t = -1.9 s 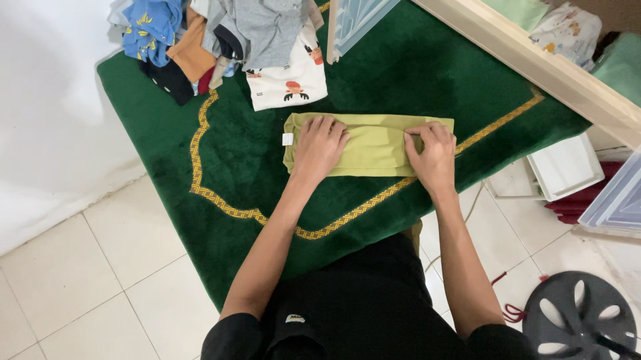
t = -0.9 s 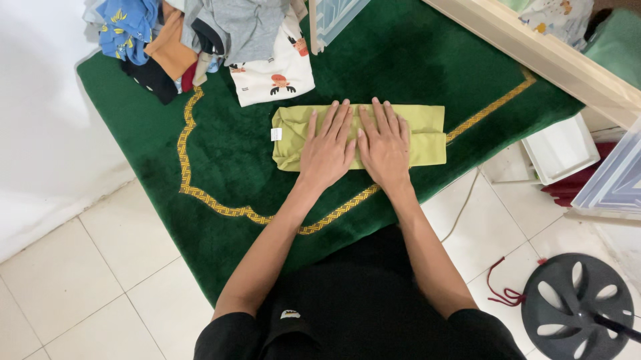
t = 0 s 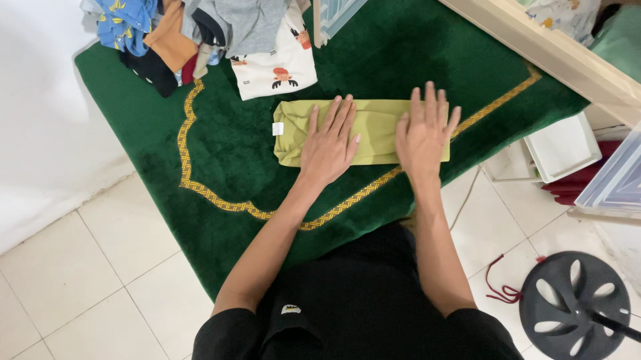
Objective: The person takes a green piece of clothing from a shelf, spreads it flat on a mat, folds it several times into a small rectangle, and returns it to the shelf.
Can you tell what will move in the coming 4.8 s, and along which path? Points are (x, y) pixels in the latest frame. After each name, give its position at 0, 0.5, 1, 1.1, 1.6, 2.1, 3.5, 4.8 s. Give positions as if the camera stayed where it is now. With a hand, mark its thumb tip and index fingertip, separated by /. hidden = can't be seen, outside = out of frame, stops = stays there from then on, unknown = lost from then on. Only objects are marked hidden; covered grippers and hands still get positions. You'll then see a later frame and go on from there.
lime green shirt: (362, 132) (361, 132) (359, 133) (358, 134) (361, 132) (366, 132) (381, 136) (338, 133)
left hand: (358, 135)/(351, 104) (354, 135)/(344, 102) (316, 128)/(301, 96) (313, 127)/(298, 96) (362, 135)/(361, 107) (374, 146)/(365, 106) (458, 159)/(458, 159) (309, 158)/(305, 154)
right hand: (407, 116)/(416, 90) (363, 126)/(366, 101) (363, 126)/(367, 102) (364, 126)/(367, 102) (373, 128)/(379, 103) (405, 126)/(415, 100) (468, 109)/(477, 105) (319, 97)/(327, 92)

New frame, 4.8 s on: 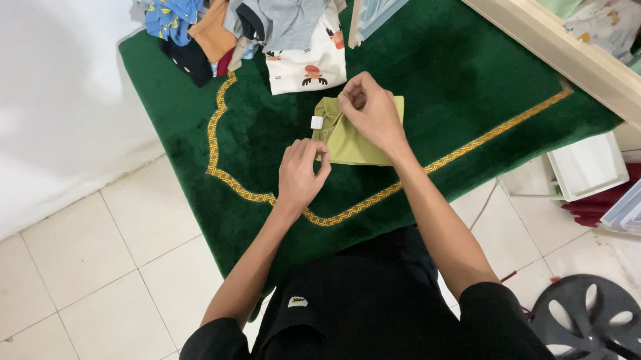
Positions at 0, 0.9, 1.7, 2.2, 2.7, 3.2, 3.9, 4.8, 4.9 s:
lime green shirt: (356, 133) (355, 133) (375, 133) (384, 131) stops
left hand: (326, 156)/(322, 152) (373, 145)/(371, 117) (394, 150)/(393, 116) (400, 148)/(399, 115) (352, 127)/(352, 112) (351, 100)/(346, 100) (357, 107)/(357, 92) (374, 135)/(375, 104) (373, 134)/(375, 105)
right hand: (340, 97)/(348, 93) (395, 118)/(400, 108) (409, 126)/(420, 111) (421, 125)/(423, 104) (402, 138)/(406, 120) (354, 157)/(353, 143) (390, 131)/(388, 117) (412, 127)/(430, 100) (423, 125)/(440, 100)

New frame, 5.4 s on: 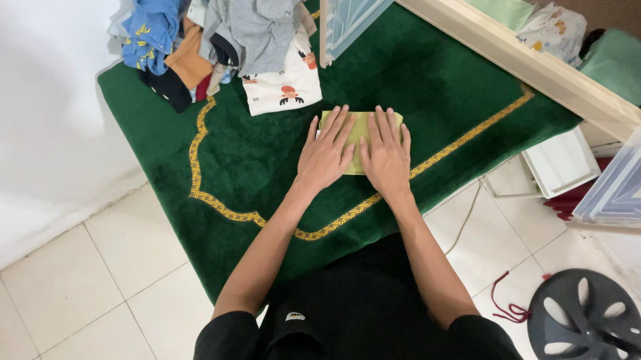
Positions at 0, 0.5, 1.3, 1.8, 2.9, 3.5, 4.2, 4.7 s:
left hand: (352, 145)/(351, 116) (355, 146)/(350, 116) (385, 157)/(384, 126) (385, 156)/(383, 126) (382, 154)/(379, 122) (367, 146)/(367, 117) (346, 161)/(352, 135) (351, 167)/(357, 139)
right hand: (363, 141)/(372, 115) (382, 140)/(398, 113) (398, 115)/(388, 105) (404, 114)/(398, 109) (397, 110)/(407, 102) (380, 139)/(385, 115) (405, 162)/(411, 139) (404, 172)/(407, 167)

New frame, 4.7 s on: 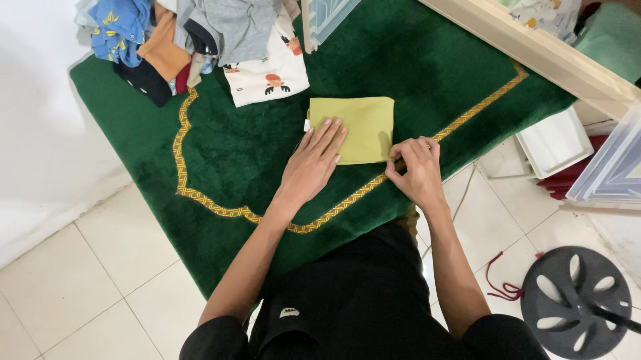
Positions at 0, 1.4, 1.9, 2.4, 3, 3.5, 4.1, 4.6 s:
lime green shirt: (351, 130) (354, 134) (355, 136) (368, 105) (360, 122) (363, 125) (359, 130) (356, 131)
left hand: (338, 157)/(343, 128) (314, 124)/(312, 99) (327, 114)/(329, 101) (333, 95)/(336, 83) (327, 153)/(332, 144) (361, 126)/(360, 97) (340, 139)/(337, 109) (323, 144)/(310, 130)
right hand: (392, 161)/(395, 155) (390, 121)/(399, 98) (385, 118)/(395, 109) (407, 99)/(409, 76) (393, 160)/(388, 150) (371, 119)/(370, 98) (376, 121)/(382, 94) (374, 117)/(380, 99)

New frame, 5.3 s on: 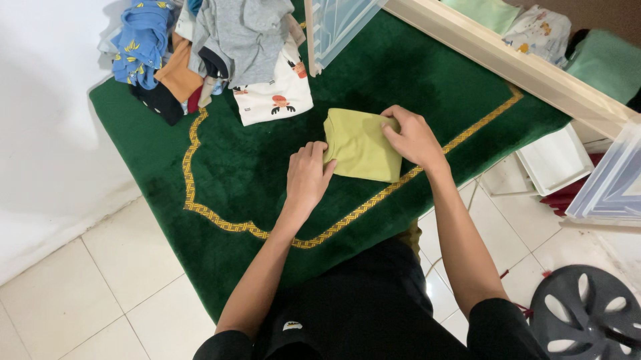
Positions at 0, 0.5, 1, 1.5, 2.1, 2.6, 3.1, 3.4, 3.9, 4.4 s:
lime green shirt: (363, 145) (367, 144) (368, 145) (365, 146) (367, 146) (369, 143) (370, 145) (372, 144) (387, 136) (451, 105)
left hand: (334, 161)/(325, 149) (341, 115)/(338, 98) (347, 122)/(350, 108) (365, 147)/(362, 121) (348, 142)/(339, 115) (361, 163)/(361, 135) (340, 148)/(334, 133) (347, 145)/(342, 137) (359, 133)/(356, 123) (418, 100)/(424, 86)
right hand: (384, 123)/(383, 119) (399, 150)/(402, 129) (395, 152)/(400, 137) (373, 142)/(377, 115) (400, 140)/(408, 118) (380, 149)/(385, 125) (395, 147)/(404, 136) (391, 143)/(401, 139) (408, 133)/(413, 128) (477, 117)/(491, 106)

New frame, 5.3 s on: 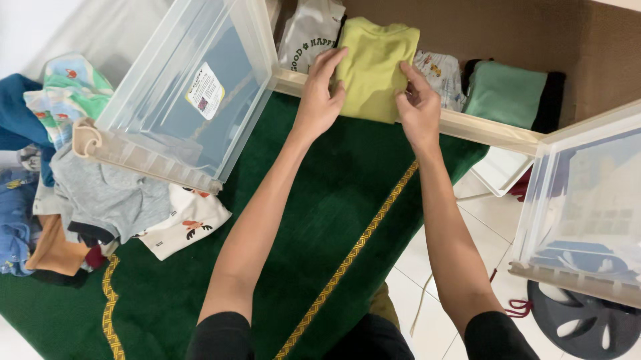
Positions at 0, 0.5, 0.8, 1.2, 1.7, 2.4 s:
lime green shirt: (375, 70) (382, 42) (377, 52) (374, 49) stops
left hand: (340, 84)/(345, 49) (346, 55)/(354, 23) (346, 63)/(358, 45) (351, 67)/(348, 64) (354, 71)/(344, 71) (353, 83)/(343, 68)
right hand: (399, 93)/(403, 64) (403, 75)/(406, 38) (396, 75)/(400, 50) (388, 77)/(391, 59) (387, 81)/(389, 76) (392, 86)/(390, 80)

